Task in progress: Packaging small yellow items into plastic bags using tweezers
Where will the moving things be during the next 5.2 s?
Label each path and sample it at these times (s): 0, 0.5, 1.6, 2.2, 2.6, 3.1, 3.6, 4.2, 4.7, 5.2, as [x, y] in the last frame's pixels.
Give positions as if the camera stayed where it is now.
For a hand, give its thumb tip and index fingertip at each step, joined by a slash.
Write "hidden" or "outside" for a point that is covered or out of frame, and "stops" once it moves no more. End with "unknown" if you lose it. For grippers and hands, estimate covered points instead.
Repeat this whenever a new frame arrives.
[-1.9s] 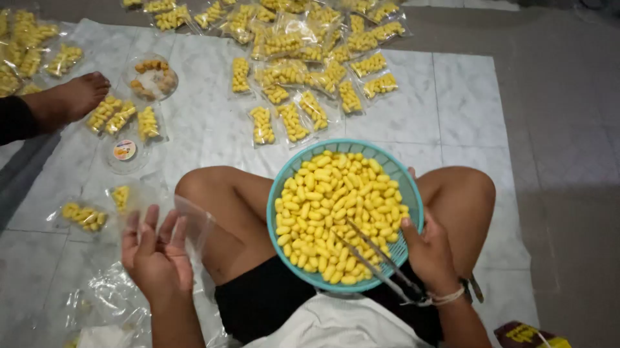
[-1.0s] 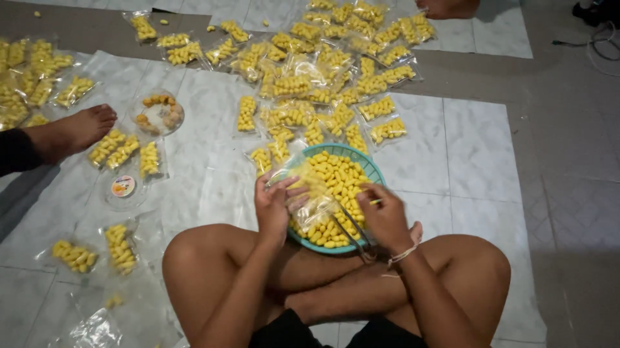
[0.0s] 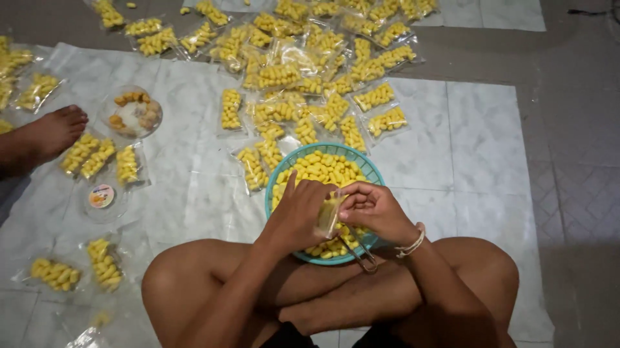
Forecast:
metal tongs: [356, 250] [340, 232] [358, 208] [356, 214] [346, 221] [347, 190] [327, 205] [339, 207] [357, 198] [362, 193]
small clear plastic bag: [328, 215] [308, 196] [310, 193] [316, 208] [324, 217] [312, 177] [301, 191] [300, 187] [282, 185] [279, 183]
left hand: [336, 233]/[336, 188] [322, 212]/[309, 178] [299, 211]/[308, 170] [316, 231]/[318, 190] [329, 237]/[331, 204] [358, 220]/[292, 178] [292, 169]/[291, 179] [308, 176]/[306, 182] [270, 161]/[285, 165] [265, 159]/[246, 167]
right hand: [339, 218]/[337, 194] [334, 254]/[353, 230] [368, 216]/[362, 196] [369, 222]/[357, 206] [346, 228]/[338, 212] [350, 203]/[353, 189] [339, 217]/[342, 196] [339, 217]/[344, 197] [355, 202]/[363, 184] [375, 187]/[386, 175]

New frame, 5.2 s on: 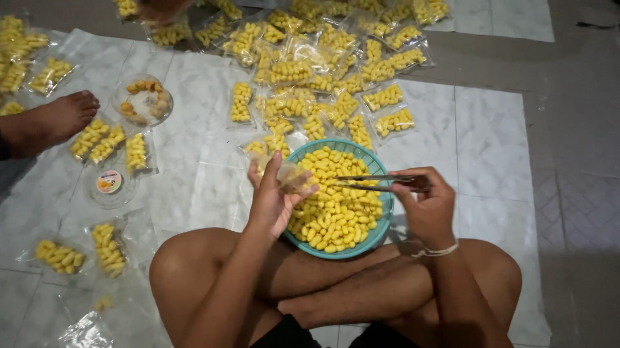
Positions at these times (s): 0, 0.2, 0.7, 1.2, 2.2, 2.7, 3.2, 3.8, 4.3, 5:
metal tongs: [378, 183] [385, 182] [357, 199] [368, 186] [356, 192] [416, 170] [364, 194] [375, 200] [393, 185] [371, 199]
small clear plastic bag: [289, 176] [290, 175] [287, 174] [294, 178] [335, 187] [317, 175] [308, 180] [307, 181] [312, 178] [346, 194]
left hand: [277, 151]/[256, 160] [284, 156]/[255, 166] [280, 153]/[251, 164] [298, 160]/[260, 168] [307, 163]/[314, 175] [282, 156]/[289, 168] [275, 154]/[288, 168] [275, 154]/[288, 167] [279, 157]/[284, 166] [321, 171]/[321, 178]
right hand: [385, 183]/[396, 172] [401, 181]/[410, 174] [356, 205]/[361, 189] [385, 186]/[393, 176] [364, 206]/[379, 186] [447, 162]/[451, 166] [362, 206]/[369, 183] [379, 211]/[387, 195] [398, 197]/[403, 183] [379, 210]/[382, 196]

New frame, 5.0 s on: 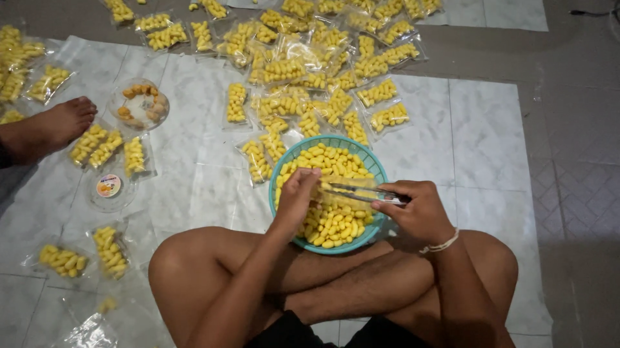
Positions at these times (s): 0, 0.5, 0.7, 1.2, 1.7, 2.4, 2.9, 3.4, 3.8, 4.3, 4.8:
metal tongs: [365, 194] [373, 193] [365, 200] [361, 198] [362, 209] [359, 200] [352, 203] [354, 206] [352, 205] [358, 193] [369, 186]
small clear plastic bag: [341, 190] [338, 187] [340, 193] [340, 194] [343, 209] [322, 195] [313, 200] [311, 199] [312, 200] [309, 198] [306, 195]
left hand: [316, 168]/[316, 176] [300, 165]/[314, 175] [314, 170]/[324, 179] [328, 183]/[320, 184] [346, 224]/[359, 185] [332, 189]/[327, 173] [322, 192]/[321, 181] [321, 191]/[316, 182] [322, 191]/[318, 181] [319, 191]/[314, 180] [314, 187]/[309, 177]
right hand: [373, 205]/[376, 191] [380, 202]/[387, 190] [375, 209]/[382, 197] [368, 207]/[377, 197] [350, 219]/[358, 205] [362, 211]/[372, 194] [355, 214]/[365, 184] [372, 197]/[379, 174] [370, 212]/[370, 190] [370, 210]/[371, 195] [371, 197]/[382, 184]

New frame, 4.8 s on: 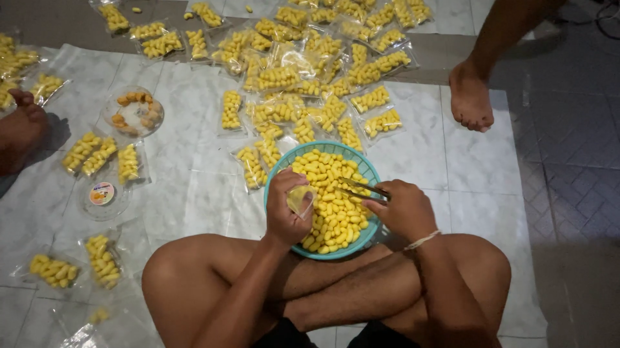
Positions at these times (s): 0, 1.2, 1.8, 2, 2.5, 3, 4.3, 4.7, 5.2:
metal tongs: [363, 190] [374, 174] [359, 214] [358, 213] [357, 201] [366, 199] [351, 208] [368, 206] [478, 198]
small clear plastic bag: [300, 200] [301, 197] [295, 202] [295, 205] [326, 196] [296, 186] [300, 198] [335, 201] [429, 193]
left hand: [308, 192]/[303, 183] [308, 190]/[303, 176] [345, 212]/[354, 193] [341, 210]/[352, 190] [323, 204]/[325, 175] [307, 179]/[294, 169] [342, 217]/[345, 186] [193, 287]/[170, 299] [317, 281]/[307, 252]
right hand: [365, 201]/[376, 188] [377, 185]/[384, 175] [342, 217]/[347, 208] [341, 219]/[355, 199] [353, 214]/[363, 195] [367, 206]/[376, 194] [334, 215]/[344, 202] [369, 215]/[378, 206] [474, 210]/[507, 203]

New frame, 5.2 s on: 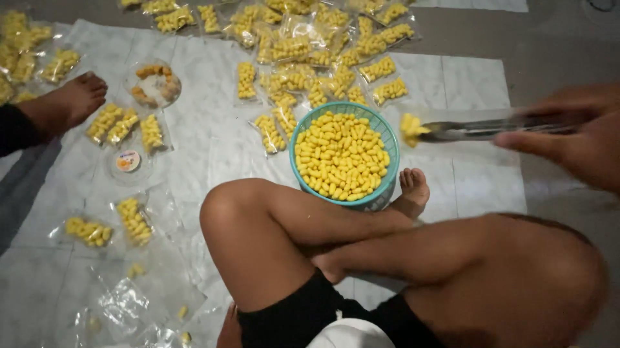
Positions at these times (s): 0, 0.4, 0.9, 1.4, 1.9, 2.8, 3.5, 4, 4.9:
teal plastic basket of yellow pieces: [344, 156] [344, 156] [344, 156] [344, 156] [344, 156] [344, 156] [340, 173] [335, 174] [335, 174]
metal tongs: [494, 128] [539, 130] [410, 103] [371, 122] [414, 124] [386, 132] [372, 151] [374, 143] [343, 146]
small clear plastic bag: [450, 130] [503, 135] [390, 114] [350, 132] [338, 161] [283, 155] [313, 164] [329, 156] [333, 153]
left hand: [339, 235]/[329, 209] [425, 216]/[432, 187] [210, 336]/[203, 312] [357, 169]/[322, 123] [345, 170]/[320, 149] [309, 161]/[279, 151] [328, 165]/[307, 143] [329, 167]/[317, 142] [333, 169]/[319, 140]
right hand: [492, 137]/[519, 130] [510, 147]/[544, 142] [423, 111]/[429, 86] [375, 130]/[380, 118] [417, 135]/[421, 113] [392, 141]/[395, 135] [392, 157]/[389, 145] [391, 151]/[392, 140] [362, 155]/[359, 134]

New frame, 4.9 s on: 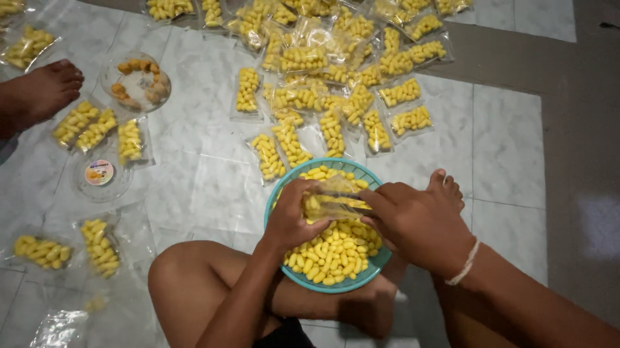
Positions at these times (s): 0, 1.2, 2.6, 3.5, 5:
metal tongs: [344, 205] [340, 206] [371, 223] [428, 200] [409, 184]
small clear plastic bag: [331, 200] [328, 206] [318, 197] [323, 191] [329, 191]
left hand: [329, 218]/[317, 184] [331, 224]/[319, 192] [327, 211]/[311, 172] stops
right hand: [366, 219]/[365, 195] [362, 216]/[357, 207] [390, 228]/[393, 217] [427, 220]/[432, 189] [411, 205]/[424, 176]

